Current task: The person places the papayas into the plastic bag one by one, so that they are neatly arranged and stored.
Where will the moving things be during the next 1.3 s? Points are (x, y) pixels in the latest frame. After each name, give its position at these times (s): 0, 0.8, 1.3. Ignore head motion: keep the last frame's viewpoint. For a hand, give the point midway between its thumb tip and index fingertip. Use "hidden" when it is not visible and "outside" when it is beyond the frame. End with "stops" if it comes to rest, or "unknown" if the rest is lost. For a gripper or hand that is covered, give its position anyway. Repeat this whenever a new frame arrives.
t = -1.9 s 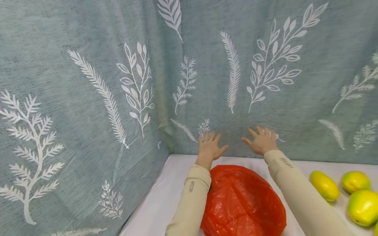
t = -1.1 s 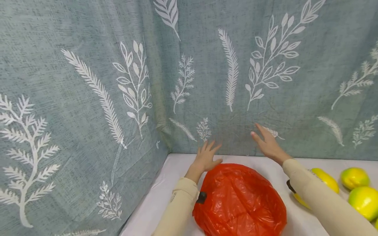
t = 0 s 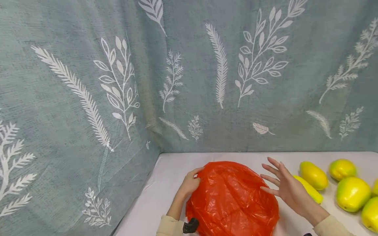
right hand: (262, 158) (288, 163) (311, 158)

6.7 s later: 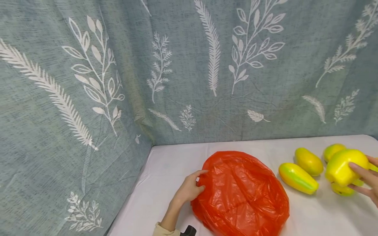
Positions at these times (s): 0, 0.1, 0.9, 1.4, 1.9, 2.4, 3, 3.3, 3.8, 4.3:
yellow papaya: hidden (339, 164) (281, 158) (257, 158) (243, 162) (230, 168) (221, 172) stops

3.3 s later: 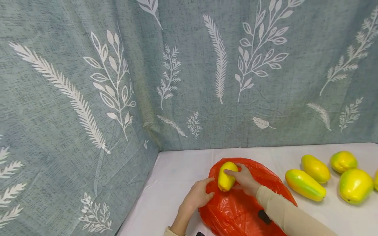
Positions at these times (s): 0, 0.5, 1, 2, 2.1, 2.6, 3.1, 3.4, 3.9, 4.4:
right hand: (222, 166) (223, 165) (224, 165) (239, 152) (242, 151) (265, 146) (288, 148) (296, 155) (306, 162) (304, 167)

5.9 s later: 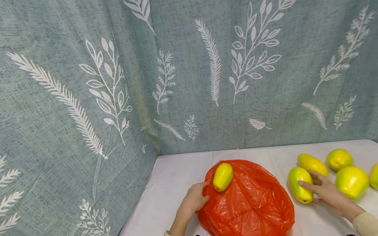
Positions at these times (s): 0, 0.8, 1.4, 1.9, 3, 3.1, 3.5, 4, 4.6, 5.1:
long green-streaked papaya: (301, 185) (297, 180) (280, 172) (270, 172) (246, 176) (244, 177) (238, 182) (234, 188) (224, 194) (222, 200)
right hand: (293, 173) (291, 169) (275, 162) (265, 162) (239, 166) (237, 167) (230, 172) (226, 176) (216, 183) (213, 189)

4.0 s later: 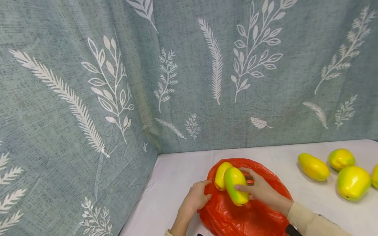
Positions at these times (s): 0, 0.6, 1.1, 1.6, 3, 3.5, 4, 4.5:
long green-streaked papaya: (236, 186) (226, 193) (224, 199) stops
right hand: (228, 175) (218, 182) (215, 188) (215, 190) (225, 185) (241, 171) (260, 161) (281, 154)

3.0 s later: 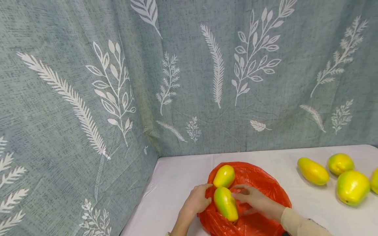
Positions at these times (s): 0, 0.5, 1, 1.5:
right hand: (225, 189) (241, 174) (260, 165) (281, 158)

